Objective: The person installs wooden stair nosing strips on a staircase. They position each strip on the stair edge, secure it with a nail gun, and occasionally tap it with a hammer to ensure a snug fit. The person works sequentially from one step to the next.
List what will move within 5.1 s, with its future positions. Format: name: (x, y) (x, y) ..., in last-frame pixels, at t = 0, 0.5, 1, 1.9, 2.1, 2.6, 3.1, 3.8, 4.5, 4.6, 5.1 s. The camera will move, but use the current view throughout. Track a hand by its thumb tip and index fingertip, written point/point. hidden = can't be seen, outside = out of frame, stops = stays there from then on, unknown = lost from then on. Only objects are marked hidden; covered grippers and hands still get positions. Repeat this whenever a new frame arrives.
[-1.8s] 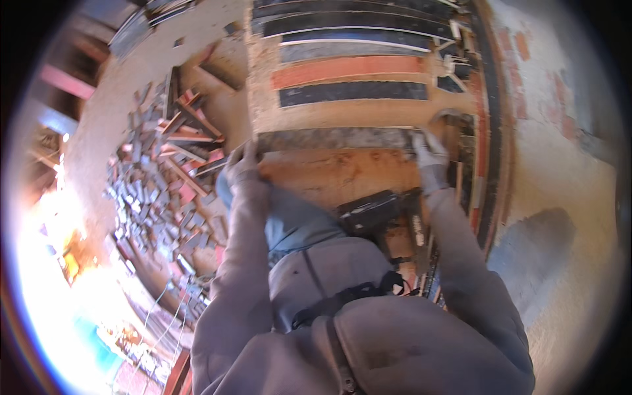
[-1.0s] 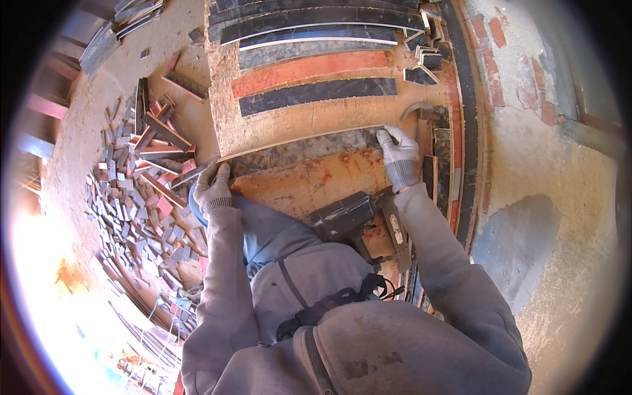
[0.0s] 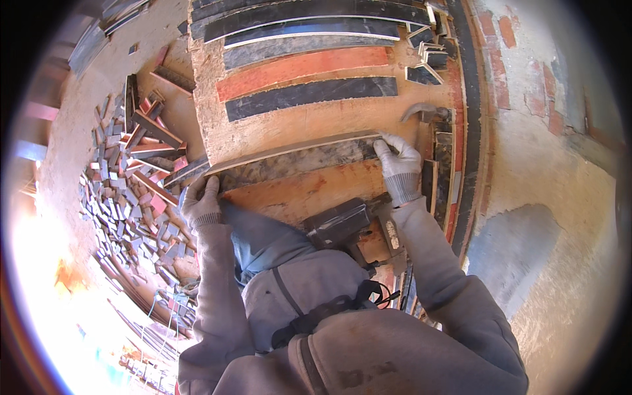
mottled grey wooden strip assembly: (294, 161) (293, 162) (293, 160) (300, 156) (297, 157) (296, 156) (295, 155) (292, 158) (285, 161) (286, 160) (322, 158)
nail gun: (346, 226) (346, 226) (346, 226) (346, 226) (349, 225) (425, 221) (430, 179) (419, 179) (387, 182) (388, 181) (392, 191)
left hand: (212, 178)/(208, 175) (217, 177)/(211, 175) (213, 175)/(207, 173) (284, 154)/(283, 150) (283, 154)/(282, 151) (283, 153)/(280, 151) (284, 153)/(280, 152) (286, 153)/(280, 152) (290, 151)/(283, 148) (291, 155)/(280, 147) (254, 165)/(248, 169)
right hand: (378, 143)/(378, 135) (379, 140)/(384, 133) (375, 139)/(379, 135) (384, 153)/(390, 143) (354, 250)/(378, 221) (398, 248)/(405, 233) (414, 212)/(415, 221) (403, 213)/(406, 229) (378, 211)/(378, 223) (380, 210)/(381, 228) (383, 220)/(386, 238)

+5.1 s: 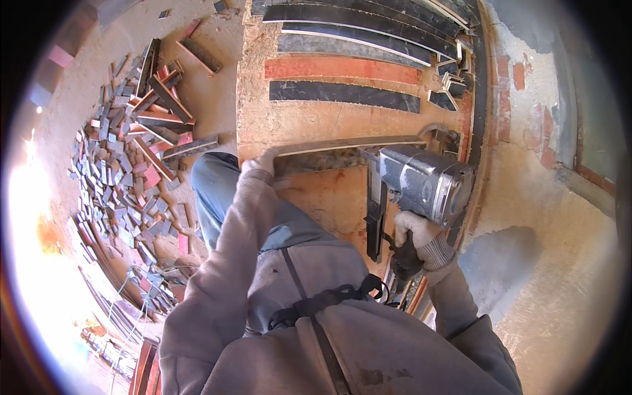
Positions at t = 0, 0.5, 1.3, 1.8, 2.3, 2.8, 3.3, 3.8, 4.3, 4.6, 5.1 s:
mottled grey wooden strip assembly: (341, 155) (350, 155) (369, 142) (374, 141) (263, 134) (164, 116) stops
nail gun: (413, 188) (392, 191) (372, 197) (370, 201) (375, 205) (355, 208) stops
black strip with pale edge: (357, 33) (357, 33) (357, 33) (357, 33) (357, 33) (363, 38) (342, 55) (358, 124) (328, 116) (332, 126) (322, 155)
left hand: (274, 149)/(265, 152) (280, 150)/(276, 157) (300, 160)/(306, 162) (300, 159)/(309, 165) (178, 152)/(182, 144) (203, 133)/(189, 126) (252, 117)/(230, 103) (254, 129)/(220, 108) (262, 41)/(231, 27) (255, 138)/(261, 122) (259, 163)/(261, 151)
right hand: (397, 215)/(398, 231) (376, 219)/(376, 233) (363, 226)/(363, 226) (363, 229)/(359, 221) (363, 227)/(390, 203) (411, 80)/(426, 67) (393, 90)/(404, 87) (404, 166)/(414, 161) (397, 148)/(403, 143) (402, 134)/(401, 125) (376, 85)/(396, 69)

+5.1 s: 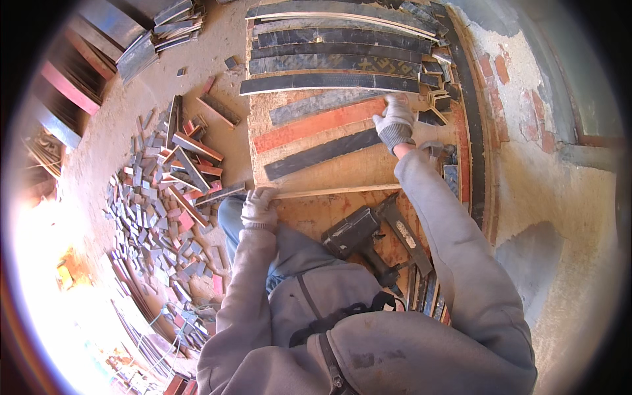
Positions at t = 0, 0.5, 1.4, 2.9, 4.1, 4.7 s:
red wooden strip: (320, 121) (317, 123) (350, 188) (328, 190) stops
black strip with pale edge: (334, 191) (330, 189) (269, 194) (326, 181) (333, 178) (331, 179)
left hand: (277, 202)/(277, 191) (273, 197)/(266, 187) (259, 193)/(257, 193) (254, 197)/(249, 194) (324, 189)/(319, 179) (322, 185)/(319, 183)
right hand: (369, 119)/(385, 99) (374, 119)/(370, 94) (423, 185)/(418, 183) (396, 181)/(399, 176) (392, 178)/(397, 177) (362, 258)/(388, 228)

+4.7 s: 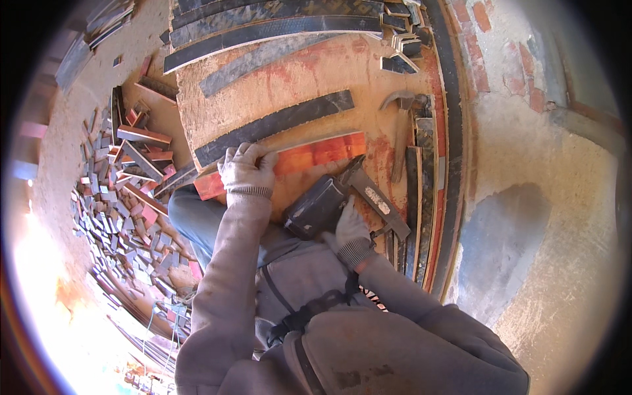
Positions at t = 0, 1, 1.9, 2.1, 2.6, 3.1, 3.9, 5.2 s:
nail gun: (326, 205) (413, 167) (374, 174) (355, 175) (363, 181) (372, 199) (358, 203) (382, 197)
red wooden strip: (282, 163) (283, 162) (278, 164) (281, 163) (282, 162) (333, 154) (335, 148) (332, 155)
black strip with pale edge: (282, 149) (283, 148) (278, 149) (280, 148) (280, 151) (330, 142) (331, 137) (328, 142)
left hand: (273, 157)/(269, 156) (273, 156)/(268, 156) (276, 154)/(270, 154) (276, 155)/(270, 155) (205, 164)/(191, 175) (269, 170)/(272, 173) (287, 188)/(280, 171) (260, 169)/(263, 177)
right hand: (332, 230)/(356, 193) (406, 200)/(395, 196) (374, 209)/(374, 222) (350, 206)/(346, 215) (361, 209)/(349, 203) (370, 224)/(371, 232) (359, 224)/(356, 222) (378, 215)/(379, 220)

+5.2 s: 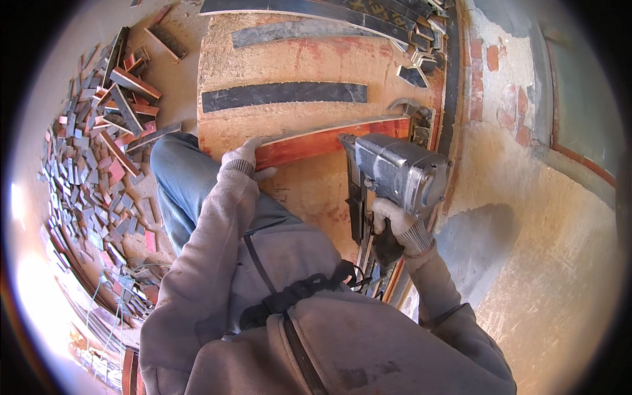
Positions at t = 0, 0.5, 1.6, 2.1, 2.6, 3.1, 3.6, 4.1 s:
nail gun: (391, 178) (391, 191) (317, 199) stops
claw hammer: (408, 107) (408, 107) (408, 108) (372, 147) (363, 120) (348, 97) (337, 99) (357, 96)
red wooden strip: (331, 140) (316, 136) (290, 129) (282, 138) (285, 122) stops
black strip with pale edge: (331, 127) (316, 124) (290, 116) (285, 123) hidden hidden hidden hidden
left hand: (258, 137)/(256, 147) (240, 130)/(237, 139) (230, 105)/(206, 104) (279, 148)/(277, 117) (283, 109)/(271, 109) (282, 104)/(271, 107) (282, 102)/(271, 105) (286, 110)/(274, 108)
right hand: (373, 201)/(373, 206) (364, 211)/(375, 192) (402, 115)/(416, 111) (371, 156)/(369, 142) (361, 134)/(365, 116) (341, 116)/(340, 92) (338, 117)/(334, 95) (343, 121)/(351, 116)

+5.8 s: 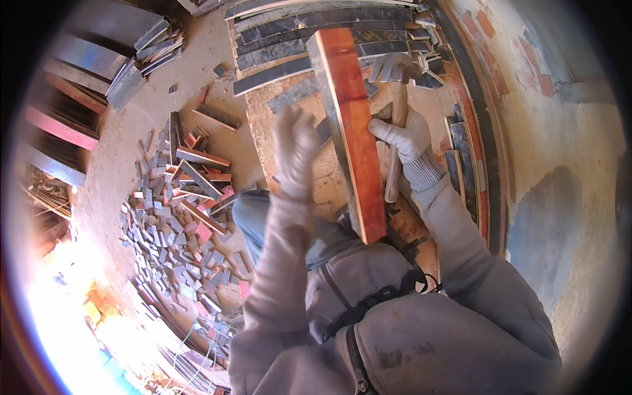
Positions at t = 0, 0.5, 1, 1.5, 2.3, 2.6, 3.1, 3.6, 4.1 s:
claw hammer: (398, 91) (394, 97) (342, 115) (359, 122) (397, 128) (394, 148) (389, 161) (377, 171) (398, 157)
red wooden strip: (354, 128) (304, 105) (295, 109) (300, 109) (311, 147) (364, 154) stops
black strip with pale edge: (332, 123) (294, 127) (289, 134) (292, 134) (315, 162) hidden hidden hidden hidden
left hand: (308, 122)/(289, 103) (278, 58)/(243, 56) (277, 71)/(243, 71) (277, 70)/(244, 70) (232, 163)/(237, 157) (309, 174)/(298, 174) (315, 173)/(303, 178) stops
right hand: (369, 124)/(374, 118) (365, 138)/(375, 126) (340, 152)/(359, 136) (356, 159)/(370, 141) (406, 149)/(400, 154) (392, 176)/(394, 181) (392, 183)/(398, 158) (389, 176)/(389, 161) (398, 174)/(397, 160)

